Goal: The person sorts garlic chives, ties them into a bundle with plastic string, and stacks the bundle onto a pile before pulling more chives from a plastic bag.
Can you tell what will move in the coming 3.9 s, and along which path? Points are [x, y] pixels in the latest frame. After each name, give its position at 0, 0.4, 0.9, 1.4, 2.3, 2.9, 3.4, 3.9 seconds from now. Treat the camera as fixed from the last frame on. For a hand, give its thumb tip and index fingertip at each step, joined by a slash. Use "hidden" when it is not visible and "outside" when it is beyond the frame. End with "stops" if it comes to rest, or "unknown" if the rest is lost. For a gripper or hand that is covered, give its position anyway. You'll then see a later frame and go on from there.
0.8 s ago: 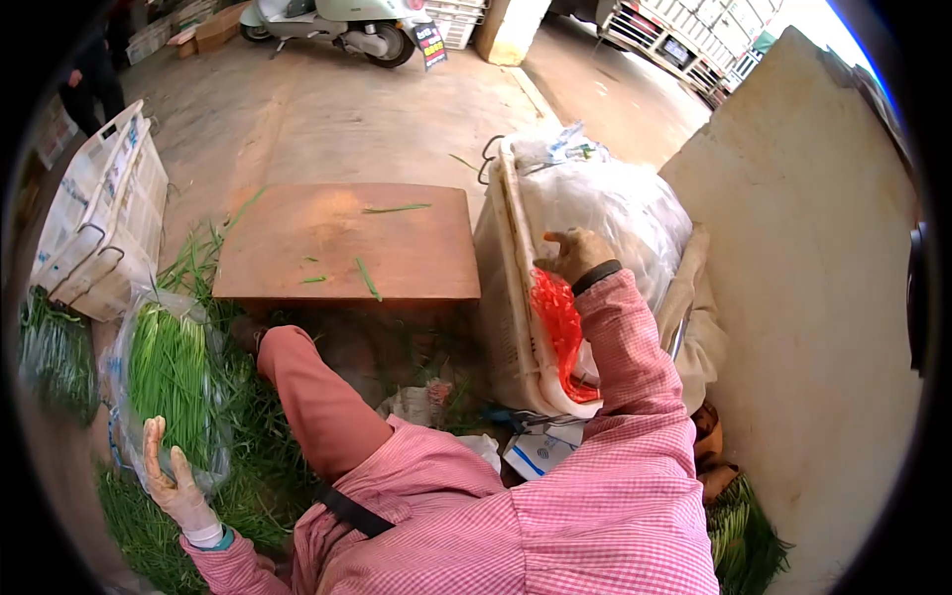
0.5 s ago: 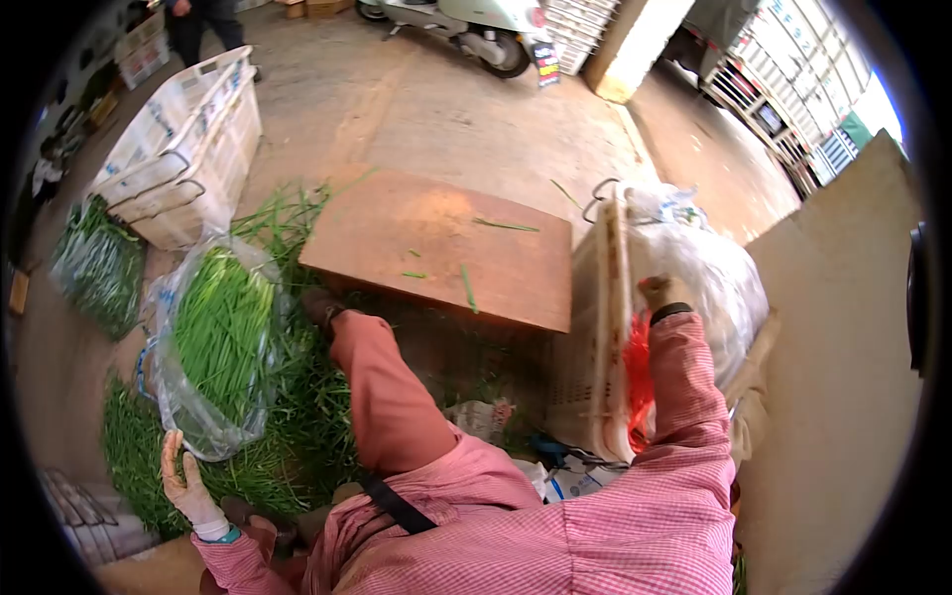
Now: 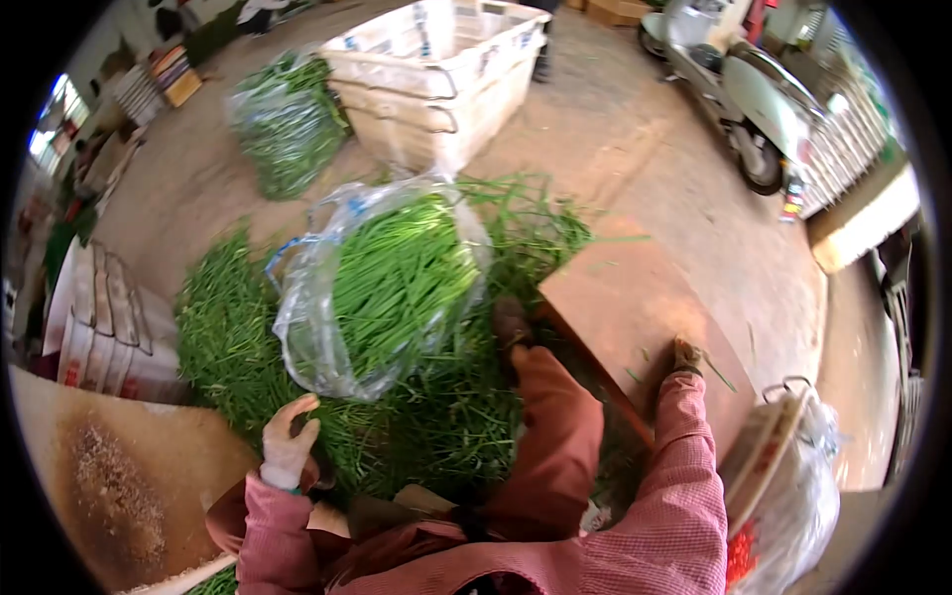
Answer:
bunch of garlic chives: [416, 305] [416, 305] [410, 273] [385, 277] [363, 269] [345, 285] [332, 292] [322, 292]
left hand: [314, 424]/[310, 399] [429, 329]/[416, 291] [417, 293]/[412, 274] [385, 301]/[379, 279] [376, 291]/[379, 255] [353, 290]/[342, 264] [336, 301]/[329, 282] [327, 304]/[318, 284]
right hand: [672, 342]/[675, 341] [558, 281]/[568, 250] [481, 273]/[488, 273] [413, 286]/[455, 261] [354, 284]/[369, 249] [453, 262]/[455, 256] [455, 254]/[454, 252] [371, 252]/[373, 259]

